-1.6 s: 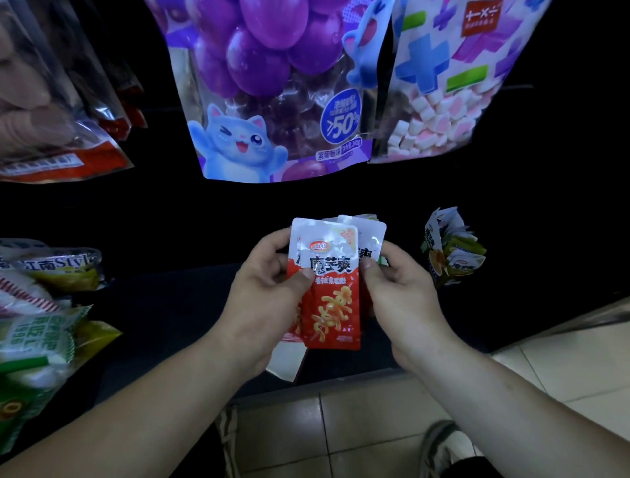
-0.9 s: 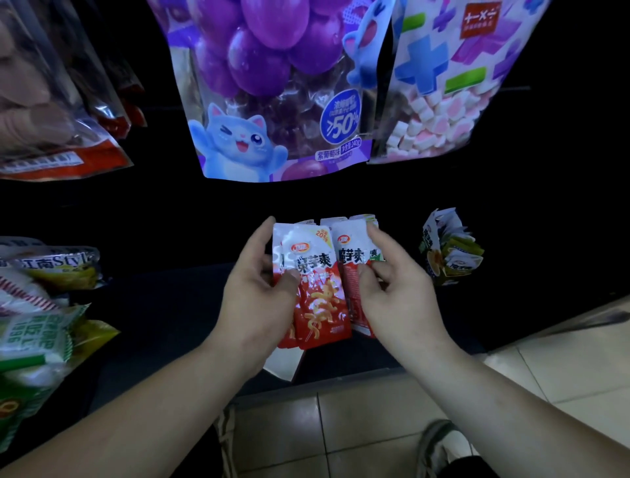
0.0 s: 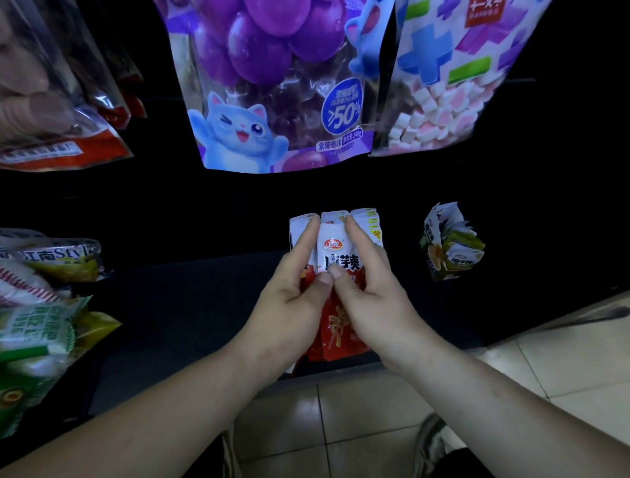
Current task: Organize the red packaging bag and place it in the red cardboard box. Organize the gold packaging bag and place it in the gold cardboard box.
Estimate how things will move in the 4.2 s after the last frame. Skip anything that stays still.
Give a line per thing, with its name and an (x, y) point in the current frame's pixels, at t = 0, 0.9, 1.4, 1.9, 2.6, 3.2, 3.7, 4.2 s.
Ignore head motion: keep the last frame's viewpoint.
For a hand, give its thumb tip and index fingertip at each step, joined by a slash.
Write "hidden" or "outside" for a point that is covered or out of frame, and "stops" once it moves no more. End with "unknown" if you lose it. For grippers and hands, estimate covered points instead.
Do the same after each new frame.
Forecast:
stack of red snack packets: (337, 298) (315, 355) (301, 303) (304, 305) (313, 314) (411, 310) (416, 275) (397, 246)
red cardboard box with white interior: (291, 369) (291, 369) (291, 369) (288, 337) (303, 339) (421, 335) (428, 296) (408, 266)
left hand: (326, 271)/(322, 216) (315, 354)/(305, 274) (262, 329)/(244, 295) (275, 350)/(269, 325) (284, 346)/(294, 314) (384, 336)/(400, 305) (401, 304)/(405, 279) (386, 292)/(386, 275)
right hand: (335, 264)/(347, 215) (321, 345)/(319, 286) (309, 296)/(304, 263) (308, 300)/(303, 267) (310, 324)/(314, 314) (411, 325)/(427, 298) (424, 305)/(440, 284) (402, 283)/(419, 260)

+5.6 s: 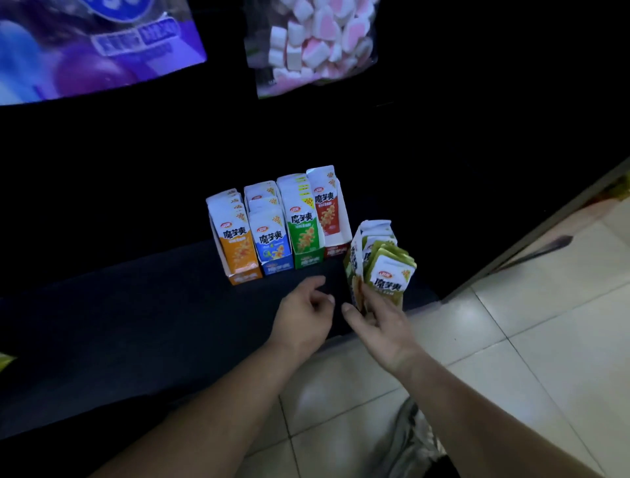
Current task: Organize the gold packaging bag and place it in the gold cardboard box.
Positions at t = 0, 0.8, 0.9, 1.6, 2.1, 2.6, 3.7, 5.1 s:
gold cardboard box of snack packets: (377, 271) (274, 325) (270, 325) (260, 332) (260, 339) (253, 339) stops
gold snack packet: (389, 284) (277, 323) (271, 324) (257, 334) (261, 341) (252, 364) hidden hidden
gold snack packet: hidden hidden hidden hidden (256, 312) (253, 318) (257, 324) (242, 342)
left hand: (333, 296)/(326, 280) (261, 356)/(272, 344) (247, 356)/(261, 342) (234, 355)/(243, 334) (251, 353)/(254, 308) (237, 358)/(241, 353) (247, 359)/(250, 362) (232, 320)/(248, 311)
right hand: (343, 307)/(358, 285) (283, 335)/(281, 323) (277, 337)/(277, 314) (262, 335)/(269, 316) (278, 346)/(277, 320) (277, 324)/(268, 318) (268, 314)/(273, 296) (293, 318)/(281, 298)

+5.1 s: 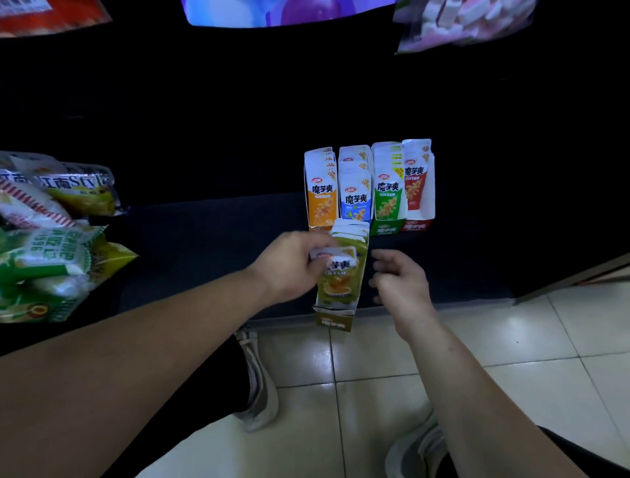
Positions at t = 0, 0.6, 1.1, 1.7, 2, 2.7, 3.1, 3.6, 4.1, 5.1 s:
gold snack packet: hidden (343, 269) (343, 274) (329, 257) hidden hidden hidden hidden hidden hidden
gold snack packet: hidden hidden hidden (344, 284) (343, 269) (354, 238) (361, 235) (328, 246) (339, 257) (339, 264)
left hand: (326, 259)/(341, 255) (319, 274)/(338, 280) (318, 271)/(325, 253) (320, 248)/(331, 244) (328, 272)/(344, 269) (326, 259)/(335, 265) (332, 249)/(325, 233) (320, 220)/(331, 200) (327, 234)/(333, 219) (325, 241)/(338, 238)
right hand: (373, 273)/(368, 252) (350, 259)/(355, 243) (358, 257)/(359, 257) (361, 247)/(358, 233) (349, 255)/(356, 247) (369, 224)/(373, 225) (396, 229)/(395, 230) (336, 249)/(354, 213) (361, 254)/(358, 235) (358, 245)/(357, 236)

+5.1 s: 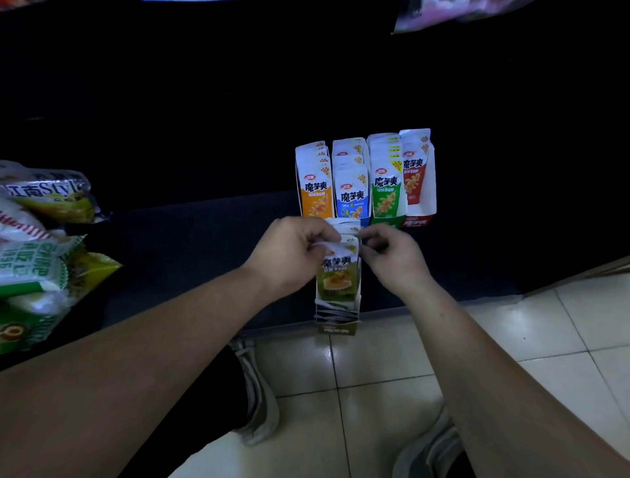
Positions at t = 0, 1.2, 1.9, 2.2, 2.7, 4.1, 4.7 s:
gold snack packet: hidden (341, 251) (340, 256) (337, 263) (335, 248) hidden hidden
left hand: (321, 247)/(336, 244) (329, 276)/(340, 257) (325, 285)/(335, 284) (309, 225)/(323, 240) (322, 258)/(317, 232) (332, 262)/(331, 238) (319, 248)/(333, 235)
right hand: (357, 248)/(356, 238) (353, 279)/(350, 281) (348, 249)/(352, 248) (346, 243)/(353, 241) (360, 230)/(366, 216) (347, 238)/(355, 244) (351, 245)/(347, 236)

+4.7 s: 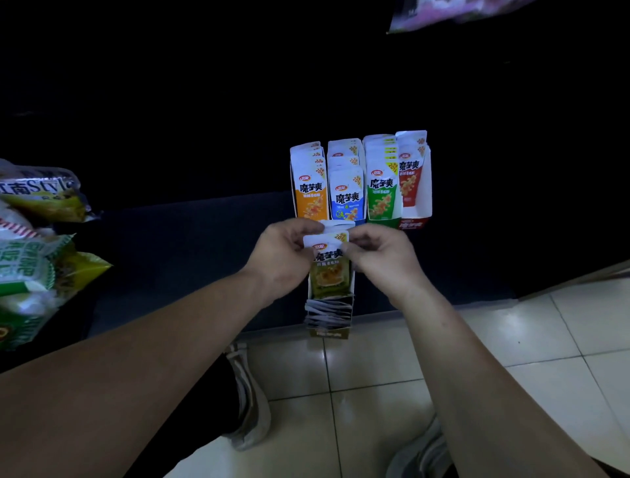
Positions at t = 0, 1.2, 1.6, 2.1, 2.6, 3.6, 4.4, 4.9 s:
gold snack packet: hidden hidden hidden hidden hidden hidden (334, 235) (331, 252)
left hand: (312, 250)/(326, 237) (317, 274)/(333, 265) (308, 267)/(321, 261) (346, 264)/(336, 223) (322, 253)/(337, 250) (332, 227)/(321, 212) (317, 256)/(327, 257) (312, 248)/(321, 230)
right hand: (344, 247)/(340, 238) (358, 238)/(343, 225) (338, 248)/(345, 244) (336, 233)/(339, 238) (363, 243)/(351, 223) (335, 265)/(327, 255) (353, 253)/(344, 250) (339, 235)/(341, 236)

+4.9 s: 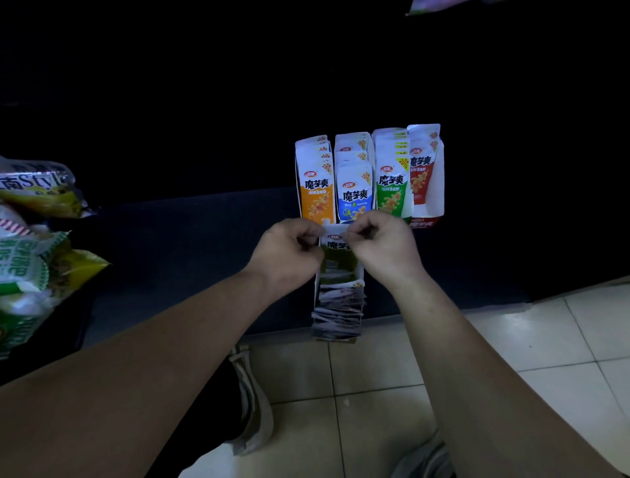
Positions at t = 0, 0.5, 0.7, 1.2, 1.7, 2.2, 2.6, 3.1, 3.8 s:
gold cardboard box of snack packets: (340, 289) (340, 289) (340, 289) (341, 291) (340, 282) (369, 284) (470, 265) (494, 241) (476, 189)
gold snack packet: hidden hidden hidden hidden (339, 283) (370, 283) (475, 264) (498, 243) (479, 189)
left hand: (319, 250)/(328, 231) (324, 232)/(338, 224) (316, 240)/(326, 220) (348, 361)/(330, 246) (328, 286)/(309, 241) (355, 312)/(357, 238) (460, 291)/(457, 220) (478, 272)/(476, 216) (405, 229)/(388, 201)
right hand: (347, 236)/(349, 237) (351, 229)/(350, 211) (348, 236)/(349, 240) (361, 288)/(358, 249) (352, 274)/(363, 247) (387, 314)/(395, 259) (487, 293)/(492, 238) (483, 270)/(523, 249) (463, 225)/(510, 204)

